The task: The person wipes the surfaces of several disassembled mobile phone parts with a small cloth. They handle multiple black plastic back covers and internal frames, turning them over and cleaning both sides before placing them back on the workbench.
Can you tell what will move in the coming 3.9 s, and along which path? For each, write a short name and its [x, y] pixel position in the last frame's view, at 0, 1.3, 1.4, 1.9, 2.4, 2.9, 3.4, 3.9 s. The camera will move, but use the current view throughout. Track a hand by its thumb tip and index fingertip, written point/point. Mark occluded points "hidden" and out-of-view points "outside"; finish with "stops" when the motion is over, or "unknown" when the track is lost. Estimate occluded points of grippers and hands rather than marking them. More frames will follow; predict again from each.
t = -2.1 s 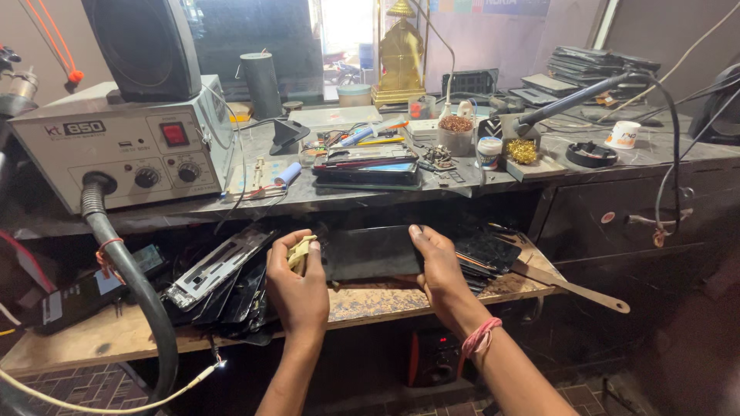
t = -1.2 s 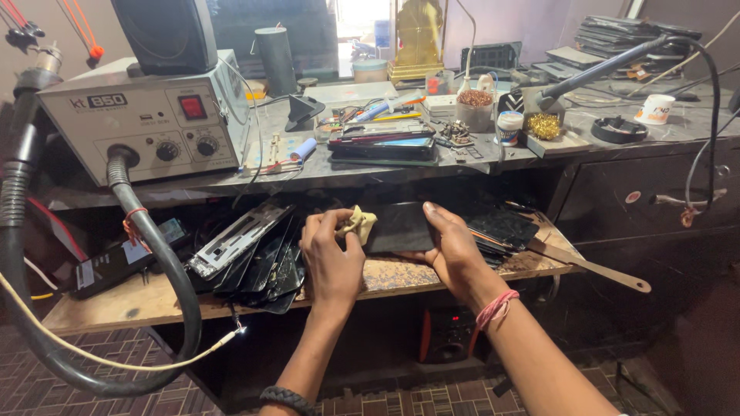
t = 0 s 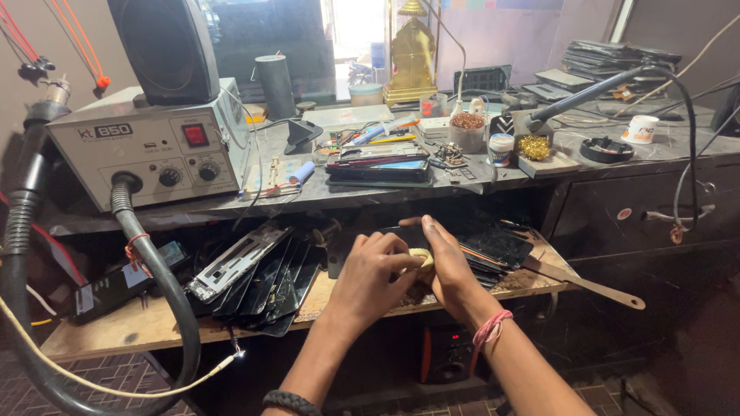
small yellow cloth: [419, 259] [397, 239] [387, 236] [363, 236] [370, 238] [382, 243] [381, 239] [354, 233]
left hand: [412, 274]/[419, 264] [402, 249]/[398, 242] [391, 245]/[387, 234] [368, 244]/[361, 235] [374, 247]/[370, 236] [385, 253]/[380, 240] [381, 253]/[378, 236] [356, 243]/[349, 233]

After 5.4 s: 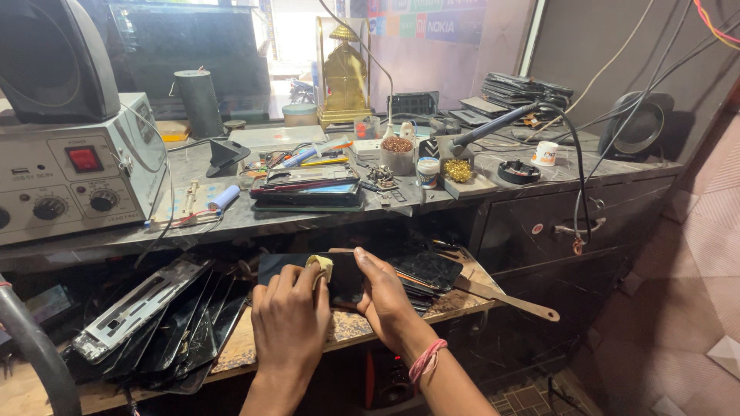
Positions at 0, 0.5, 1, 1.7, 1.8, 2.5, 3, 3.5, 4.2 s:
small yellow cloth: [319, 268] [320, 269] [343, 270] [303, 271] [310, 274] [284, 257] [311, 286] [333, 278] [358, 280]
left hand: [322, 284]/[314, 268] [322, 285]/[316, 269] [344, 281]/[342, 270] [304, 282]/[296, 275] [311, 285]/[304, 275] [284, 269]/[277, 264] [313, 298]/[305, 292] [335, 291]/[329, 281] [358, 296]/[358, 285]
right hand: [360, 250]/[332, 254] [361, 249]/[332, 254] [360, 244]/[341, 252] [353, 253]/[331, 255] [353, 253]/[331, 255] [354, 253]/[332, 259] [359, 251]/[337, 254] [361, 252]/[337, 254] [363, 246]/[354, 266]

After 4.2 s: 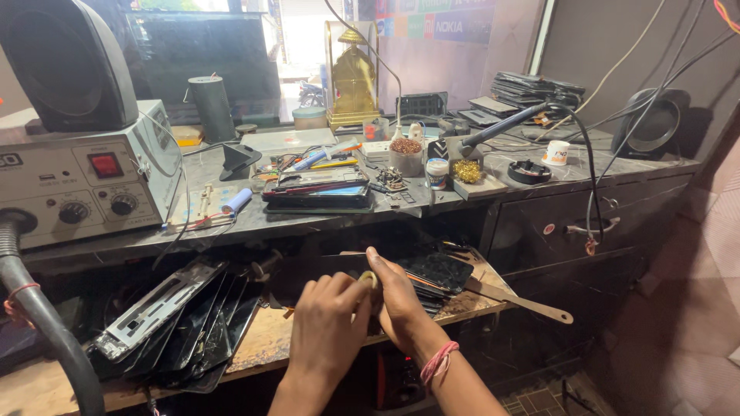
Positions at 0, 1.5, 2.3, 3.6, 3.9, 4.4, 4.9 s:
black phone screen panel: [321, 277] [327, 282] [329, 269] [336, 263] stops
small yellow cloth: [368, 281] [302, 277] [349, 297] [312, 299] stops
left hand: [367, 297]/[367, 285] [304, 291]/[294, 281] [351, 314]/[344, 299] [268, 283]/[255, 278] [265, 286]/[259, 287] [264, 290]/[260, 293] [268, 284]/[266, 286]
right hand: [371, 247]/[363, 267] [353, 265]/[344, 261] [373, 254]/[358, 245] [383, 251]/[362, 239] stops

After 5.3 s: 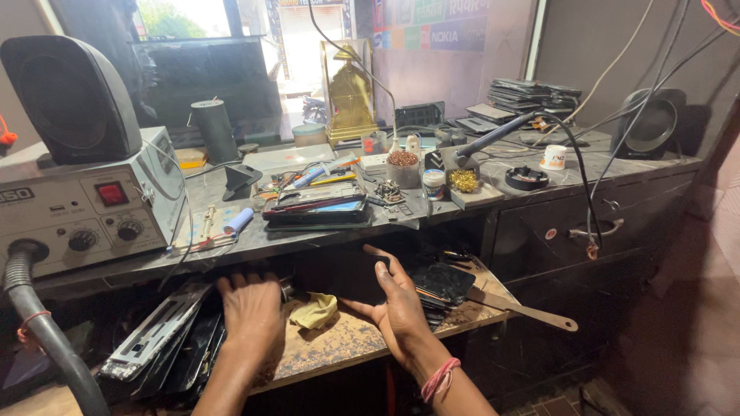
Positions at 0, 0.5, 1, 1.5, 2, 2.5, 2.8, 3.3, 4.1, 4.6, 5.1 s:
black phone screen panel: [336, 273] [339, 271] [339, 271] [339, 273] [340, 274] [337, 276] [338, 276] [341, 275] [340, 276] [347, 285] [347, 287]
small yellow cloth: [313, 311] [313, 311] [313, 311] [313, 311] [313, 311] [313, 311] [313, 311] [313, 311] [326, 309] [350, 265] [336, 276]
metal tweezers: hidden hidden hidden [305, 282] [58, 325] outside [63, 413] outside outside stops
left hand: [293, 310]/[268, 291] [272, 301]/[271, 294] [265, 285]/[269, 276] [274, 284]/[270, 268] [114, 313]/[83, 287] [36, 336]/[5, 314] [37, 340]/[13, 316] [34, 357]/[14, 332] [325, 316]/[322, 308] [347, 282]/[345, 269] [335, 291]/[334, 275]
right hand: [382, 261]/[361, 250] [383, 260]/[364, 249] [388, 261]/[367, 251] [387, 260]/[369, 247] [386, 262]/[366, 250] [383, 265]/[366, 251] [383, 263]/[366, 250] [385, 262]/[366, 251] [387, 264]/[364, 255] [382, 269]/[361, 264] [378, 266]/[356, 265]

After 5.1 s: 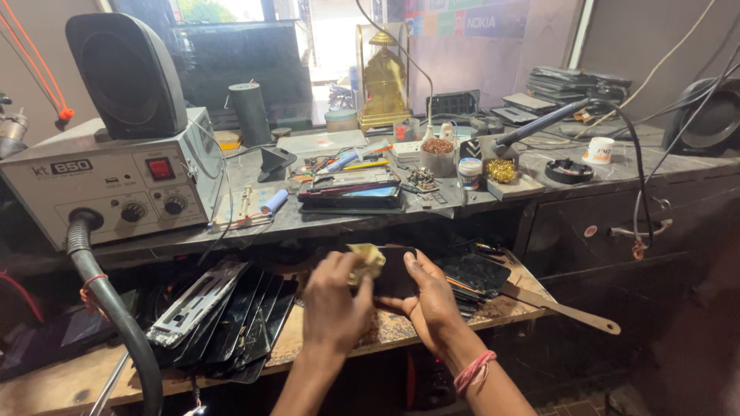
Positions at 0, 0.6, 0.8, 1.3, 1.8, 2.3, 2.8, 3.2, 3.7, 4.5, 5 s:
black phone screen panel: [377, 273] [365, 281] [368, 280] [365, 281] [367, 284] [368, 282] [361, 280] [364, 285] [368, 272] [298, 263] [349, 277]
small yellow cloth: [365, 261] [337, 250] [360, 252] [353, 254] [337, 256] [380, 268] [387, 273] [333, 262] [302, 282] [276, 318] [333, 336]
left hand: [365, 276]/[364, 260] [334, 265]/[328, 252] [361, 270]/[357, 263] [349, 269]/[348, 255] [338, 272]/[336, 263] [380, 290]/[389, 276] [390, 306]/[398, 286] [335, 271]/[328, 254] [282, 264]/[288, 251] [276, 266]/[282, 273] [344, 288]/[339, 288]
right hand: [410, 253]/[387, 251] [404, 255]/[381, 256] [401, 257]/[382, 259] [397, 261]/[381, 261] [404, 260]/[380, 259] [409, 258]/[385, 261] [410, 251]/[388, 263] [396, 267]/[379, 265] [418, 257]/[397, 247] [418, 250]/[398, 245] [386, 260]/[371, 293]

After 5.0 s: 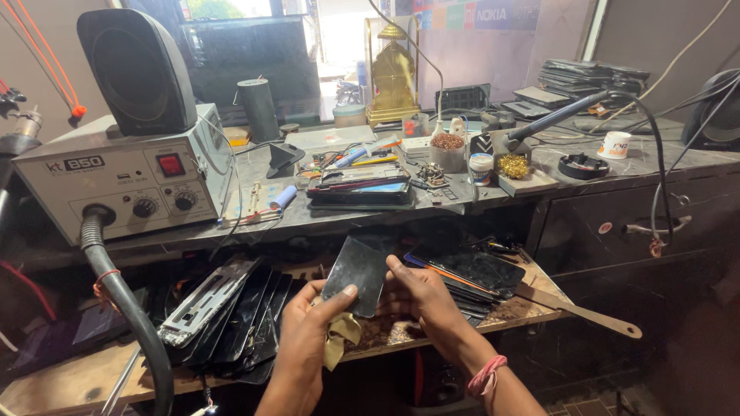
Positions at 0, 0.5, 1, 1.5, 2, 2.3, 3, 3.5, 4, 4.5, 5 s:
black phone screen panel: [356, 275] [379, 274] [378, 293] [367, 299] [360, 316] [357, 307] [362, 314] [363, 308] [352, 287] [352, 286] [362, 275]
small yellow cloth: [340, 335] [345, 333] [335, 323] [327, 315] hidden hidden hidden hidden hidden hidden [335, 301]
left hand: [351, 286]/[345, 287] [360, 288]/[360, 291] [365, 312]/[351, 313] [367, 308]/[360, 294] [330, 281]/[316, 269] [304, 268]/[294, 261] [347, 272]/[351, 262] [347, 284]/[352, 277] [341, 282]/[352, 276] [342, 282]/[351, 275] [324, 251]/[347, 291]
right hand: [394, 258]/[378, 292] [389, 258]/[385, 289] [385, 283]/[387, 263] [382, 286]/[396, 253] [373, 297]/[392, 255] [366, 319]/[385, 250] [354, 351]/[349, 301] [359, 333]/[358, 303] [427, 265]/[452, 235] [430, 279]/[435, 256] [379, 299]/[365, 269]

